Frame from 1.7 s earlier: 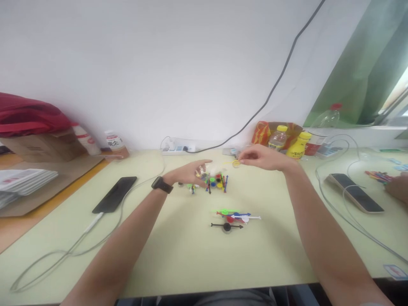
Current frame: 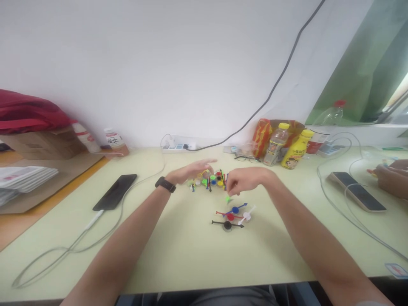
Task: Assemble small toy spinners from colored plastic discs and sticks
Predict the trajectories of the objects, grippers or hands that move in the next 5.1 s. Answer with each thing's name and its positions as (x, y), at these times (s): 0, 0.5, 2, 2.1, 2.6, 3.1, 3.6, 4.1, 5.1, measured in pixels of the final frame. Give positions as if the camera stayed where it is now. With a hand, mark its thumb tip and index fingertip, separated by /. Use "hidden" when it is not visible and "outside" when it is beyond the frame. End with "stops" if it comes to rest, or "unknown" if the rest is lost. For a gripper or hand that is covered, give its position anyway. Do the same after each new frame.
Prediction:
clear plastic zip bag: (204, 174) (212, 175) (206, 171) (205, 171) (218, 175) (218, 177) (223, 180) (214, 163) (217, 180)
green spinner: (228, 199) (239, 157) (207, 171) (207, 171) (210, 173) (214, 175) (218, 177) (210, 168) (215, 187)
blue spinner: (235, 210) (235, 210) (235, 207) (235, 199) (247, 149) (220, 171) (223, 191) hidden hidden
red spinner: (230, 217) (230, 217) (230, 217) (230, 217) (230, 217) (230, 217) (230, 217) (230, 217) (229, 166)
left hand: (211, 167)/(219, 163) (215, 175)/(226, 167) (209, 165)/(219, 159) (210, 164)/(218, 159) (219, 174)/(227, 166) (223, 174)/(232, 169) (218, 178)/(233, 172) (223, 172)/(222, 163) (225, 197)/(224, 187)
right hand: (231, 198)/(234, 200) (244, 156)/(247, 158) (233, 217)/(231, 212) (231, 206)/(233, 203) (250, 148)/(247, 147) (224, 162)/(220, 166) (234, 157)/(233, 161) (242, 152)/(238, 154) (235, 156)/(232, 153)

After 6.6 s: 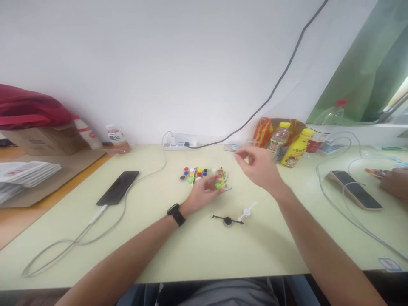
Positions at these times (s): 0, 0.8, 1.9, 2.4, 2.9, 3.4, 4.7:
clear plastic zip bag: (220, 177) (221, 182) (220, 182) (220, 180) (221, 181) (221, 182) (219, 187)
white spinner: (247, 212) (251, 173) (221, 174) hidden hidden hidden hidden
black spinner: (228, 221) (228, 221) (228, 221) (227, 221) (227, 210) (226, 171) (223, 192)
left hand: (225, 192)/(223, 180) (226, 198)/(224, 185) (226, 194)/(220, 190) (229, 195)/(225, 192) (228, 197)/(221, 195) (228, 196)/(223, 192) (217, 176)/(220, 183)
right hand: (238, 157)/(235, 158) (263, 174)/(263, 175) (234, 162)/(233, 168) (240, 220)/(240, 227) (229, 214)/(229, 215) (228, 173)/(234, 177) (229, 182)/(228, 182)

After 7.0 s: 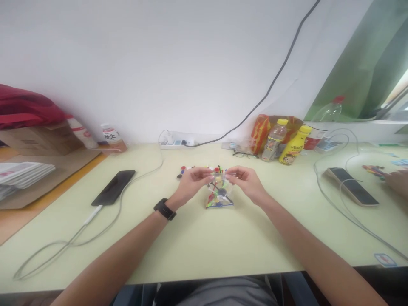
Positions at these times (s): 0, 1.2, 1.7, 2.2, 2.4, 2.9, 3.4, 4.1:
clear plastic zip bag: (219, 190) (219, 189) (219, 189) (219, 187) (219, 187) (217, 191) (218, 196) (224, 199)
blue spinner: (222, 192) (220, 201) (220, 201) (220, 199) hidden hidden hidden (226, 209)
left hand: (215, 178)/(215, 174) (213, 178)/(213, 177) (212, 179)/(215, 178) (212, 179)/(215, 176) (211, 179)/(214, 178) (214, 179)/(215, 181) (220, 186)/(219, 188) (211, 181)/(206, 190)
right hand: (226, 177)/(226, 175) (229, 178)/(227, 177) (227, 175)/(225, 176) (228, 178)/(225, 175) (230, 178)/(226, 177) (224, 183)/(223, 183) (222, 185)/(221, 188) (229, 186)/(230, 191)

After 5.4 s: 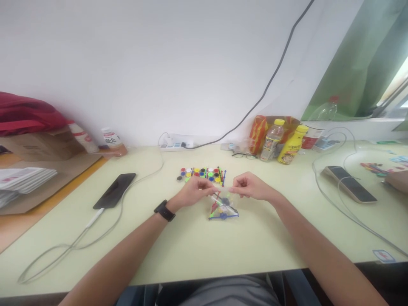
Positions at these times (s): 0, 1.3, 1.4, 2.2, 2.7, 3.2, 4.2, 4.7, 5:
clear plastic zip bag: (222, 205) (257, 164) stops
black plastic stick: hidden hidden hidden hidden hidden hidden (225, 196) (232, 192) (234, 189)
yellow plastic disc: (217, 179) (217, 179) (217, 179) hidden hidden hidden (211, 212) (229, 193) (229, 193)
green plastic disc: hidden (210, 174) (210, 174) (210, 174) (210, 174) (210, 174) (210, 174) (210, 174) (215, 192)
blue plastic disc: hidden (211, 179) (211, 179) hidden hidden hidden hidden (206, 203) (207, 203)
bunch of colored plastic sticks: (224, 177) (224, 177) (224, 177) (224, 177) (231, 188) (239, 203) (225, 218) stops
left hand: (218, 191)/(215, 194) (221, 196)/(217, 205) (219, 194)/(215, 202) (219, 183)/(219, 169) (231, 179)/(228, 172) (243, 208)/(248, 197) (214, 196)/(222, 193) (220, 203)/(224, 190) (219, 195)/(218, 187)
right hand: (229, 191)/(239, 195) (257, 169)/(256, 171) (255, 170)/(254, 171) (225, 181)/(224, 166) (231, 175)/(227, 167) (239, 171)/(234, 167) (228, 195)/(221, 190) (237, 191)/(231, 192) (239, 187)/(236, 190)

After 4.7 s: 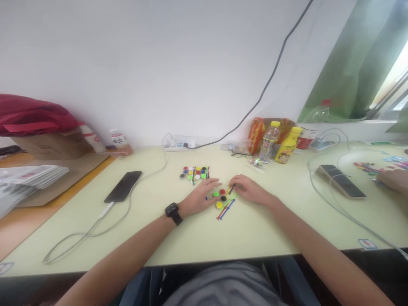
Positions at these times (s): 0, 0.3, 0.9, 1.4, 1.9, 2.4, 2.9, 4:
black plastic stick: (231, 189) (234, 186) (234, 179) (235, 190) (241, 191) (236, 175) (224, 182) (224, 190)
black plastic disc: (223, 198) (223, 198) (223, 198) (223, 198) (225, 197) (219, 197) (218, 191) (220, 190)
green plastic disc: (216, 194) (215, 188) hidden hidden (219, 181) stops
blue plastic disc: (207, 198) (208, 198) (209, 197) (215, 192) (220, 186) (220, 186) (220, 186) hidden
bunch of colored plastic sticks: (226, 209) (226, 209) (226, 209) (226, 209) (232, 199) (237, 187) hidden hidden
left hand: (220, 198)/(224, 186) (219, 191)/(218, 184) (221, 196)/(226, 191) (220, 191)/(222, 190) (223, 203)/(229, 197) (221, 202)/(221, 197) (221, 199)/(220, 191) (220, 196)/(223, 191)
right hand: (236, 188)/(230, 188) (238, 184)/(235, 187) (240, 181)/(239, 183) (230, 199)/(231, 194) (239, 200)/(238, 200) (240, 178)/(235, 181) (229, 183)/(224, 183) (220, 193)/(226, 193)

